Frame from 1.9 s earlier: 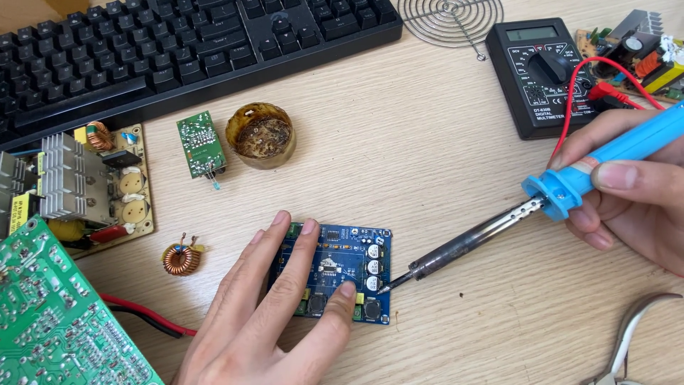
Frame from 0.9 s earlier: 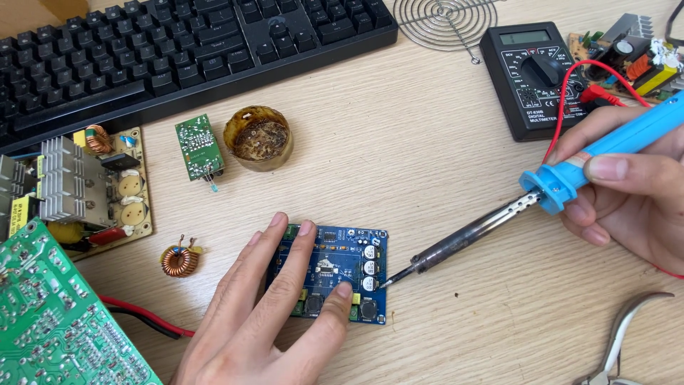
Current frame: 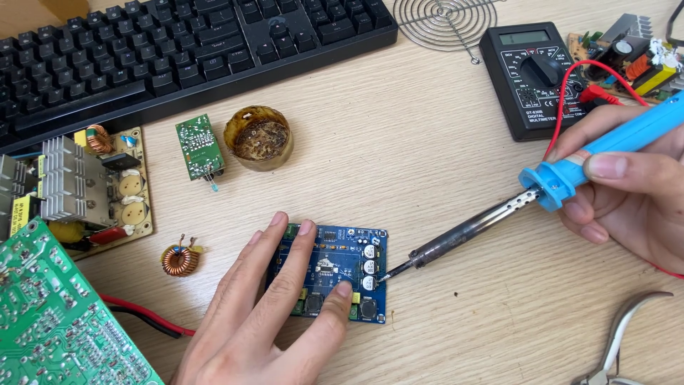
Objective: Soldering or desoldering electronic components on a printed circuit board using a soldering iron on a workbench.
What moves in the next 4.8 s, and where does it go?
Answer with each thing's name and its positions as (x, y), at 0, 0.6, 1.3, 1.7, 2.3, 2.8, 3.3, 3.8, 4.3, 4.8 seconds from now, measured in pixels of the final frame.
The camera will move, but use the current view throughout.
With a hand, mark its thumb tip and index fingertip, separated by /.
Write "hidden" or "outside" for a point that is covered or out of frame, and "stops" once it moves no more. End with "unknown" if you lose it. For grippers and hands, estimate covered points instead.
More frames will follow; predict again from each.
right hand: (593, 165)/(557, 160) (588, 166)/(553, 161) (579, 161)/(553, 156) (580, 160)/(551, 156) (582, 160)/(551, 159) (582, 165)/(551, 163) (588, 163)/(546, 162) (590, 160)/(553, 161) (589, 161)/(551, 157) (589, 167)/(552, 162)

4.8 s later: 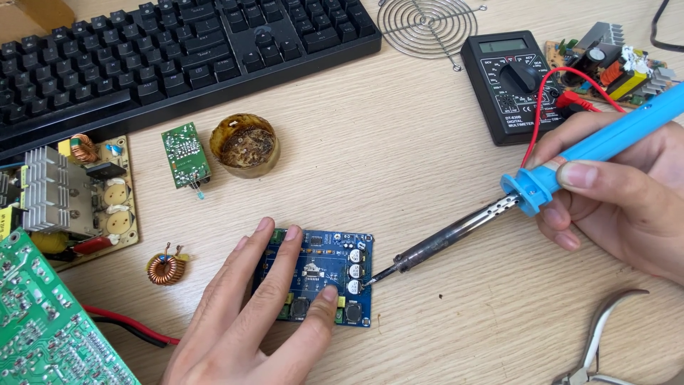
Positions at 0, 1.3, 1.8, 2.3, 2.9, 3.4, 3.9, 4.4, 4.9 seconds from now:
left hand: (316, 302)/(300, 240) (315, 298)/(322, 290) (320, 312)/(329, 277) (312, 315)/(327, 297) (312, 314)/(327, 298) (313, 312)/(326, 297) (317, 311)/(327, 293) (317, 310)/(327, 297) (320, 314)/(329, 284)
right hand: (565, 171)/(531, 166) (559, 169)/(524, 163) (564, 169)/(533, 164) (569, 168)/(538, 167) (568, 168)/(533, 164) (568, 169)/(535, 165) (570, 170)/(535, 167) (574, 165)/(537, 164) (575, 161)/(534, 164)

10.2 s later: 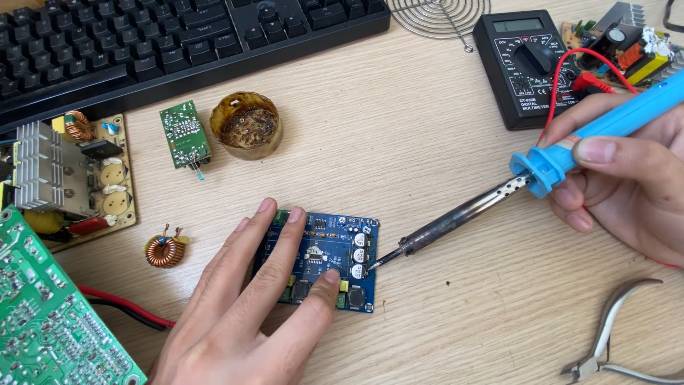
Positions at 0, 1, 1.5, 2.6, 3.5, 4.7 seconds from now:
blue-handled soldering iron: (539, 172) (539, 173) (539, 172) (538, 174) (539, 174) (525, 165)
blue circuit board: (317, 259) (316, 259) (318, 259) (317, 261) (317, 261) (322, 239)
left hand: (311, 290)/(330, 276) (313, 291)/(329, 275) (305, 293)/(328, 277) (316, 300)/(333, 280) (314, 302)/(334, 284) (313, 287)/(336, 260)
right hand: (583, 150)/(546, 146) (586, 152)/(546, 147) (585, 150)/(545, 145) (581, 152)/(545, 147) (587, 151)/(545, 148) (555, 153)/(533, 139)

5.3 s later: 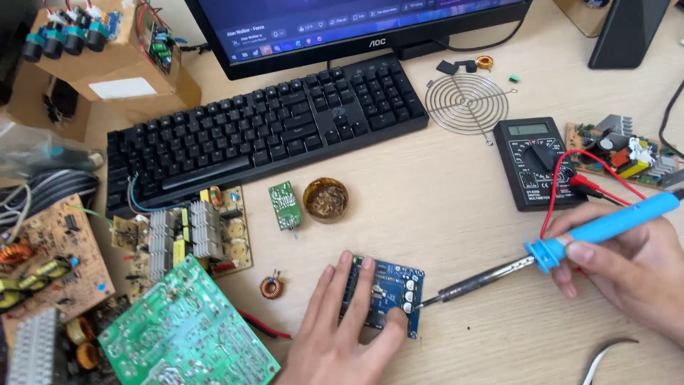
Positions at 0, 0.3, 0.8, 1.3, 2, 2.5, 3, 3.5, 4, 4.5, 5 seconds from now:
left hand: (394, 316)/(394, 314) (397, 315)/(398, 311) (395, 322)/(393, 307) (387, 313)/(393, 306) (380, 313)/(394, 305) (391, 310)/(393, 310) (379, 315)/(391, 307) (386, 315)/(391, 305) (377, 315)/(396, 303) (390, 309)/(393, 304) (409, 326)/(393, 309)

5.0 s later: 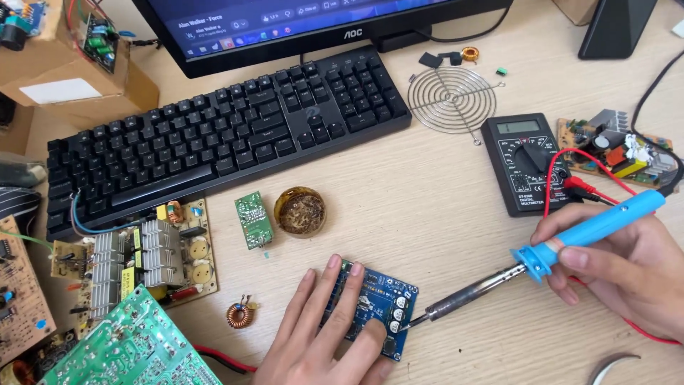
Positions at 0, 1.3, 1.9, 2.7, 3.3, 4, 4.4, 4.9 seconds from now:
blue-handled soldering iron: (534, 262) (521, 268) (525, 266) stops
left hand: (393, 351)/(374, 330) (385, 362)/(364, 348) (383, 362)/(363, 348) (389, 366)/(363, 349) (387, 367)/(373, 317) (388, 365)/(374, 324) (387, 369)/(377, 322) (382, 345)/(375, 294)

